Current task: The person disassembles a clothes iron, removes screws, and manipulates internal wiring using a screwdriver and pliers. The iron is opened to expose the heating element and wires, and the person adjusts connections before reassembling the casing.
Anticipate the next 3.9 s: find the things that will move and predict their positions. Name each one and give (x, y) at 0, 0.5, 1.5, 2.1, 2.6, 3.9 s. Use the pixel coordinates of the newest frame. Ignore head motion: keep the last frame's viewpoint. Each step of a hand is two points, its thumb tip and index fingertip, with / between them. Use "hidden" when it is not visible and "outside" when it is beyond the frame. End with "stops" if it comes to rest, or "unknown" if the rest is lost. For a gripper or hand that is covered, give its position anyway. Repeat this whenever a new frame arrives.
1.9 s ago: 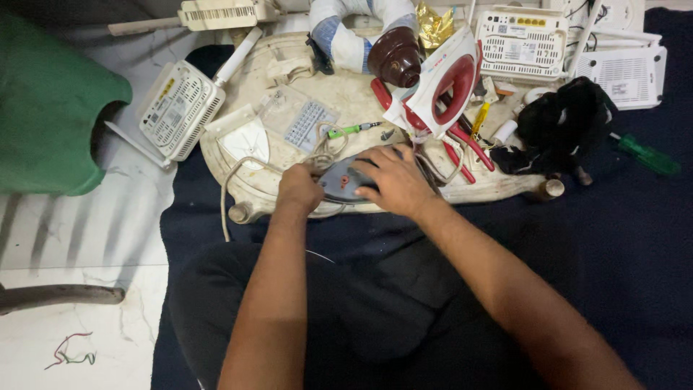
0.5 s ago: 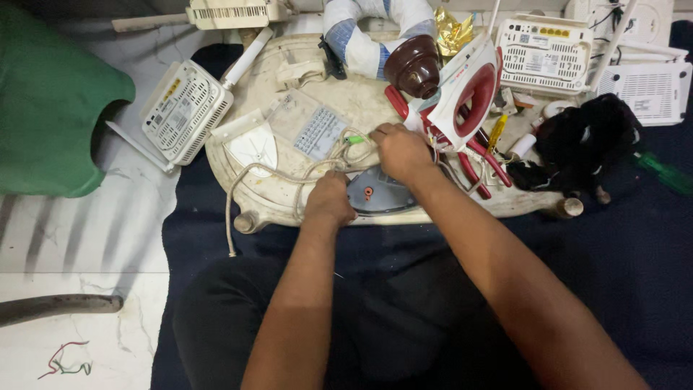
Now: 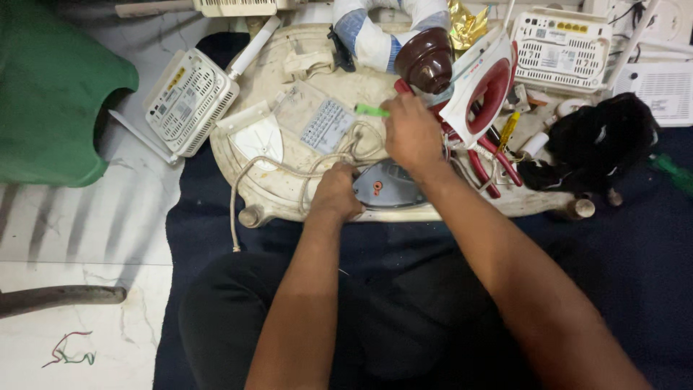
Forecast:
green-handled screwdriver: (375, 112) (387, 164) (380, 165) (357, 166) (350, 180) (350, 171)
grey inner cover of the iron: (392, 185) (415, 174) (416, 173) (426, 167) (427, 166) (409, 175)
left hand: (359, 209)/(356, 177) (355, 205)/(355, 172) (357, 203)/(355, 174) (353, 179)/(352, 157) (359, 203)/(352, 185) (357, 181)/(354, 172)
right hand: (388, 120)/(385, 108) (374, 175)/(384, 151) (370, 176)/(382, 151) (355, 158)/(354, 147) (350, 168)/(338, 153) (342, 160)/(345, 147)

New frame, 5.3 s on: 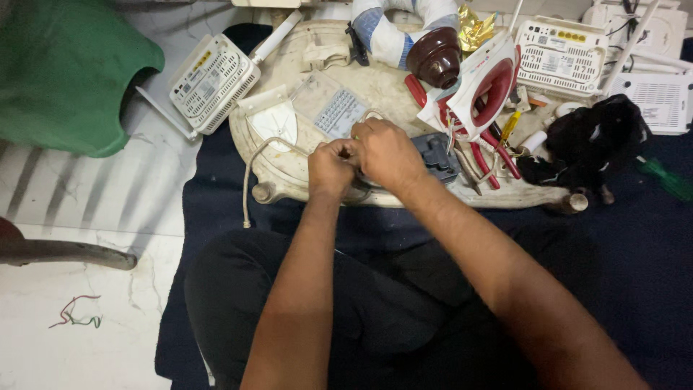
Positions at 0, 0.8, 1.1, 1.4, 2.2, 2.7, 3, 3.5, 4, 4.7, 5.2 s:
green-handled screwdriver: (354, 154) (358, 149) (355, 150) (356, 154) (355, 150) (366, 149) (359, 150) (363, 149) (367, 148) (369, 146) (374, 148)
left hand: (354, 156)/(355, 147) (363, 163)/(361, 153) (361, 164)/(362, 160) (360, 163)/(361, 154) (360, 163)/(363, 156) (364, 165)/(358, 157) (360, 161)/(363, 155) (362, 161)/(362, 155) (368, 160)/(364, 154) (366, 162)/(364, 153) (373, 164)/(376, 148)
right hand: (353, 145)/(359, 142) (357, 147)/(356, 137) (358, 153)/(345, 141) (361, 150)/(354, 139) (354, 154)/(352, 138) (362, 150)/(360, 128) (362, 156)/(347, 133) (365, 155)/(349, 127) (368, 152)/(356, 122) (368, 151)/(364, 128) (374, 148)/(374, 114)

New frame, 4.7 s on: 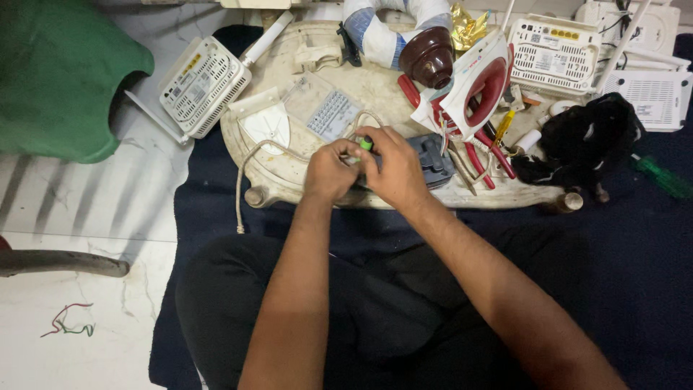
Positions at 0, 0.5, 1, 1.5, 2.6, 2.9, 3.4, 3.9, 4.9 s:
green-handled screwdriver: (364, 146) (369, 148) (370, 148) (379, 155) (402, 154) (404, 154) (403, 154) hidden hidden
grey inner cover of the iron: (424, 163) (424, 162) (424, 162) (422, 163) (391, 171) (391, 171) (391, 171) (405, 165) (403, 160)
iron soleplate with heating element: hidden hidden hidden hidden hidden hidden hidden (416, 190) (412, 172)
left hand: (362, 162)/(360, 153) (370, 164)/(372, 148) (367, 165)/(369, 153) (350, 169)/(356, 150) (341, 163)/(331, 168) (332, 168)/(331, 162) (332, 165)/(327, 165) (374, 199)/(365, 157) (380, 190)/(366, 144)
right hand: (364, 152)/(359, 128) (369, 149)/(369, 113) (367, 154)/(369, 112) (369, 154)/(366, 125) (403, 144)/(407, 131) (403, 144)/(406, 131) (403, 143)/(405, 131) (469, 130)/(464, 118) (442, 147)/(450, 150)

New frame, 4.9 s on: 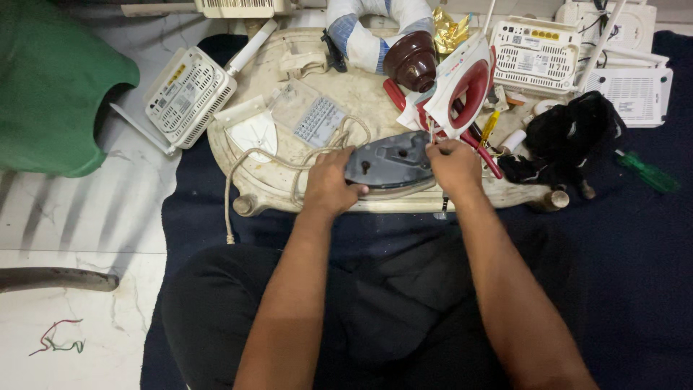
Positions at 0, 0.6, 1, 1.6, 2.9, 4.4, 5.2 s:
green-handled screwdriver: hidden (457, 142) hidden hidden (455, 148) hidden (420, 155)
grey inner cover of the iron: (390, 161) (382, 136) (390, 133) (423, 111) (447, 106) (446, 126) (452, 130)
iron soleplate with heating element: (395, 191) (395, 191) (395, 191) (379, 170) (374, 163) stops
left hand: (367, 192)/(352, 147) (360, 147)/(333, 133) (364, 138)/(341, 119) (366, 204)/(352, 158) (363, 195)/(338, 163) (363, 192)/(340, 164) (364, 184)/(364, 165)
right hand: (428, 147)/(436, 150) (434, 131)/(434, 129) (423, 151)/(435, 128) (435, 138)/(446, 134) (439, 134)/(449, 130) (464, 119)/(488, 107) (404, 140)/(406, 129)

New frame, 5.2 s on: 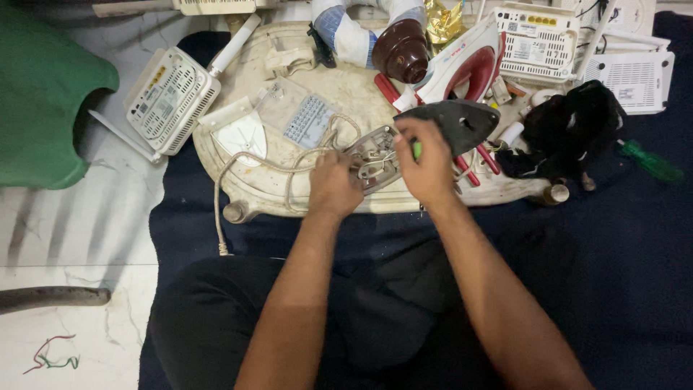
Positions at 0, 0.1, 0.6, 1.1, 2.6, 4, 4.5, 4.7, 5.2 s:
green-handled screwdriver: (416, 152) (408, 155) (411, 172) (400, 168) (403, 169) (387, 174) stops
left hand: (359, 182)/(358, 162) (375, 186)/(371, 167) (396, 197)/(394, 190) (362, 174)/(361, 158) (317, 166)/(319, 149) (322, 179)/(317, 173) (311, 174)/(311, 167) (311, 174)/(311, 168) (325, 186)/(326, 177)
right hand: (398, 137)/(400, 125) (389, 138)/(389, 130) (435, 129)/(430, 121) (385, 173)/(391, 166) (390, 171)/(396, 165) (373, 177)/(378, 166) stops

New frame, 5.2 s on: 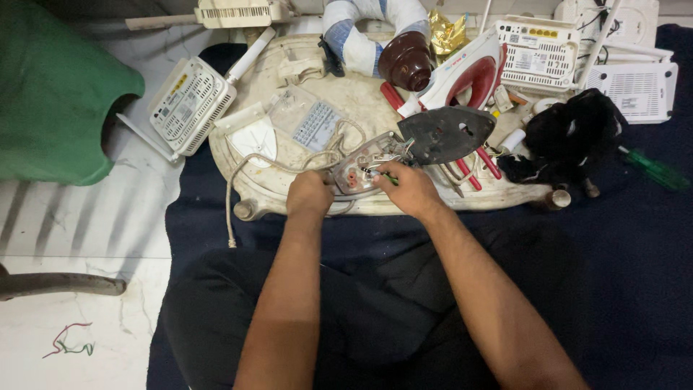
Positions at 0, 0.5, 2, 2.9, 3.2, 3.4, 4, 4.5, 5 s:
green-handled screwdriver: (390, 178) (389, 177) (398, 168) (410, 170) (400, 178) (397, 176) hidden hidden hidden
iron soleplate with heating element: (364, 168) (364, 168) (372, 170) (376, 167) (375, 168) (375, 168) (367, 184) (371, 174) (371, 182)
left hand: (331, 189)/(332, 181) (314, 179)/(309, 165) (363, 205)/(354, 163) (360, 194)/(357, 165) (369, 193)/(364, 168) (369, 197)/(364, 170) (372, 179)/(370, 164) (370, 170)/(370, 163) (368, 173)/(369, 166)
right hand: (375, 180)/(381, 170) (376, 179)/(381, 169) (382, 181)/(392, 151) (400, 166)/(401, 161) (386, 183)/(392, 172) (386, 181)/(391, 173) (349, 142)/(338, 128) (367, 150)/(379, 153) (367, 153)/(374, 151)

